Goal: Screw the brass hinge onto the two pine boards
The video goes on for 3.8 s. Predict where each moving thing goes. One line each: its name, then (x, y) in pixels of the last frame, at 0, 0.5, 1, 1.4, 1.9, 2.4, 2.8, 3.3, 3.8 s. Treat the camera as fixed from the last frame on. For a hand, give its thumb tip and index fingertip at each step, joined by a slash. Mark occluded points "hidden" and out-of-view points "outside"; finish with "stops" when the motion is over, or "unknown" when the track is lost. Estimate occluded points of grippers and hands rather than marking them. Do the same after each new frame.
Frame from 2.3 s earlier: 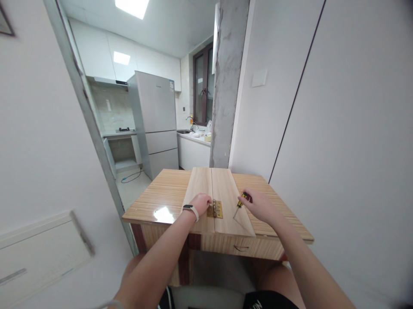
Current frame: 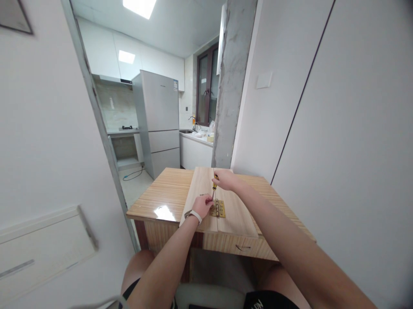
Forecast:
left hand: (213, 203)/(213, 203) (213, 202)/(213, 203) (213, 202)/(213, 204) (213, 202)/(213, 204) (217, 206)/(213, 200) (216, 218)/(212, 203) stops

